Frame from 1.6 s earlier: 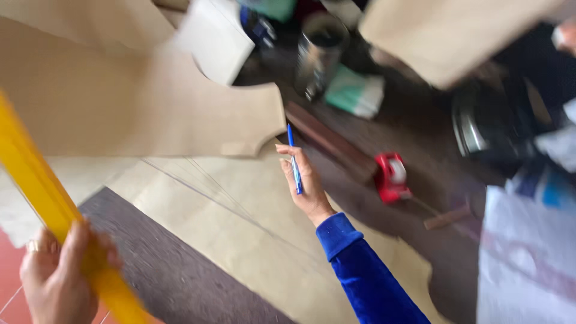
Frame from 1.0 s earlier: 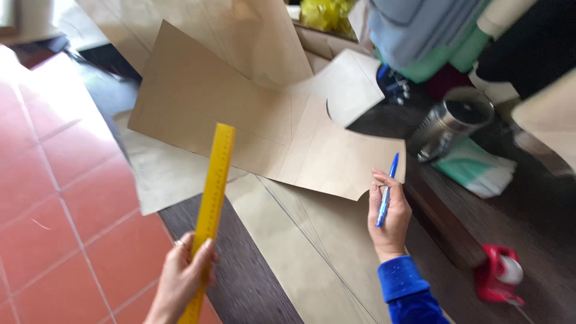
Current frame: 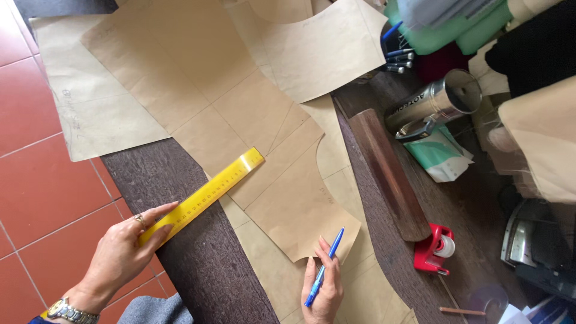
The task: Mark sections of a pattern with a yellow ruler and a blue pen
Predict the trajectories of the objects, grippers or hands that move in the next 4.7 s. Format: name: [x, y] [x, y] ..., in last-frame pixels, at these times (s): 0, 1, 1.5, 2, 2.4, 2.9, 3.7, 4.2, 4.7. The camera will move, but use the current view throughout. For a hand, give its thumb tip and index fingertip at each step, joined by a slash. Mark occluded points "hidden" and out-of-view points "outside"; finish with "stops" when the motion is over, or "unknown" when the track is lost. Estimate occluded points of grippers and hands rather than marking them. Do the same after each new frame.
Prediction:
yellow ruler: [157, 233] [154, 239] [132, 245] outside outside outside outside outside outside
blue pen: [325, 266] [325, 268] outside outside outside outside outside outside outside
small brown paper pattern piece: [225, 126] [218, 126] outside stops
left hand: [165, 229]/[174, 205] [175, 227]/[180, 204] [138, 242]/[143, 216] outside outside outside outside outside outside
right hand: [311, 260]/[315, 249] [312, 261]/[314, 252] outside/[397, 315] outside outside outside outside outside outside

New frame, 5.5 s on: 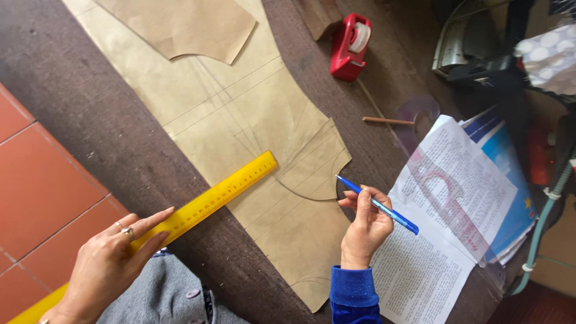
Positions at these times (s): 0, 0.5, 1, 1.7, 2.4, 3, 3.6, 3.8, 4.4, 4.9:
yellow ruler: [144, 241] [139, 253] [140, 257] [141, 257] [144, 254] [147, 256] [150, 253] [149, 251] [94, 145] [181, 240]
blue pen: [378, 204] [366, 199] [341, 190] [333, 186] [323, 181] [318, 181] [318, 181] [327, 184] [285, 227] [336, 177]
left hand: [161, 239]/[169, 214] [164, 241]/[170, 218] [165, 245]/[174, 220] [166, 244]/[176, 220] [165, 245]/[176, 221] [167, 245]/[175, 220] [166, 246]/[176, 220] [166, 247]/[174, 220] [64, 141]/[61, 138] [253, 233]/[250, 201]
right hand: [366, 192]/[363, 192] [354, 187]/[351, 185] [323, 180]/[324, 176] [315, 177]/[315, 173] [307, 175]/[305, 170] [299, 176]/[296, 174] [299, 175]/[295, 173] [307, 178]/[304, 176] [259, 223]/[268, 209] [310, 181]/[323, 177]

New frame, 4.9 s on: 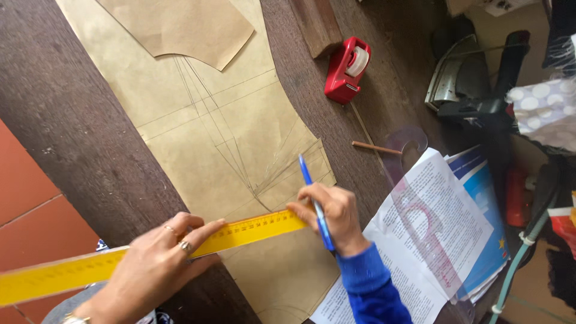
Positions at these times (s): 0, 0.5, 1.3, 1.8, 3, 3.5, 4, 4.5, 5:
yellow ruler: [135, 259] [183, 244] [183, 243] stops
blue pen: [316, 202] [345, 167] stops
left hand: [220, 255]/[220, 220] [236, 225]/[231, 199] [238, 217]/[239, 201] [240, 217]/[237, 202] [238, 216]/[236, 201] [238, 217]/[237, 201] [239, 218]/[237, 202] stops
right hand: [288, 204]/[303, 201] [313, 171]/[333, 150] [315, 169]/[332, 152] [337, 163]/[332, 152] [342, 163]/[334, 152] [342, 163]/[334, 152] [327, 165]/[334, 151] stops

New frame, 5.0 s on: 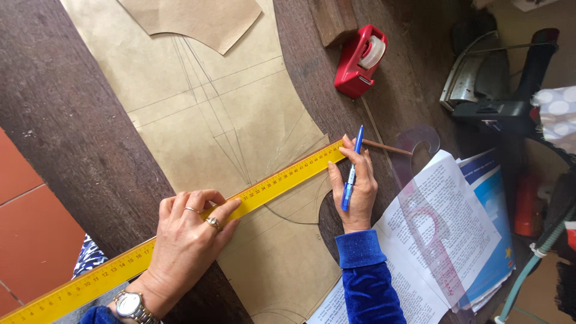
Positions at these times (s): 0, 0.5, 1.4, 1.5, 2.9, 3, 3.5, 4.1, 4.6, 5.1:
blue pen: [353, 168] [352, 168] [351, 168] [352, 169] [351, 168] [352, 168] [350, 168] [359, 168] [294, 159] [310, 146]
left hand: [237, 218]/[237, 204] [236, 219]/[242, 207] [230, 216]/[243, 207] [232, 216]/[242, 206] [233, 219]/[242, 206] [232, 219]/[242, 206] [248, 232]/[247, 220] [296, 205]/[300, 185] [301, 207]/[300, 190] [302, 206]/[301, 184]
right hand: [332, 164]/[340, 151] [331, 164]/[339, 150] [331, 164]/[339, 151] [331, 164]/[339, 151] [331, 164]/[338, 152] [331, 164]/[338, 152] [330, 163]/[338, 151] [342, 158]/[344, 145] [269, 166]/[265, 166] [285, 151]/[283, 152]

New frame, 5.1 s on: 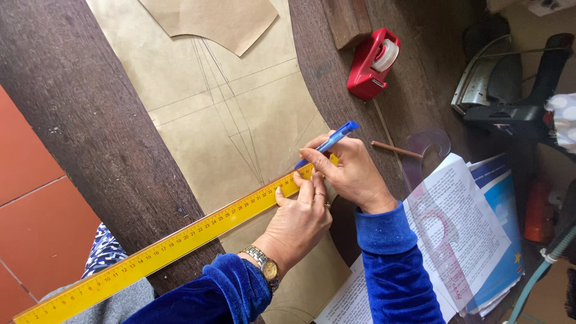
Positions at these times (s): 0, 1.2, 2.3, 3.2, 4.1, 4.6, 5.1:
yellow ruler: [196, 233] [196, 234] [167, 170] [254, 185] [279, 173] [281, 170] [239, 191]
blue pen: [326, 146] [409, 137] [265, 273] [211, 247] hidden hidden [182, 291]
left hand: [315, 205]/[315, 183] [302, 210]/[309, 196] [225, 222]/[201, 197] [281, 158]/[321, 118] [287, 158]/[328, 121] stops
right hand: [302, 151]/[299, 152] [381, 132]/[376, 137] [235, 259]/[263, 238] [209, 217]/[232, 224] unknown

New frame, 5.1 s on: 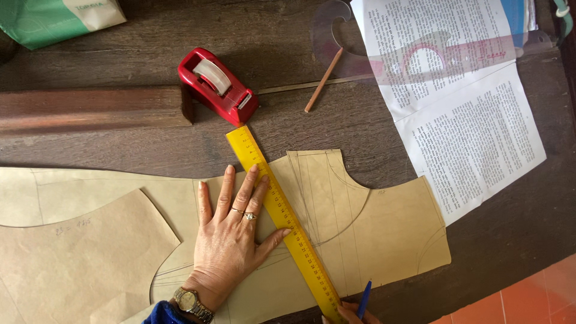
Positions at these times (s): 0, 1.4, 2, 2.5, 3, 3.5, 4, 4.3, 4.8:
yellow ruler: [301, 248] [303, 252] [303, 252] [300, 243] [300, 243] [295, 238] [294, 238] [296, 242] [301, 248]
blue pen: [363, 304] outside outside [343, 292] [330, 252] [317, 208] [304, 194] [303, 193] [342, 257]
left hand: [288, 230]/[264, 176] [287, 229]/[262, 175] [287, 228]/[261, 177] [292, 227]/[265, 174] [290, 227]/[263, 175] [290, 228]/[264, 176] [294, 226]/[265, 173] [299, 234]/[268, 174] [302, 246]/[267, 186]

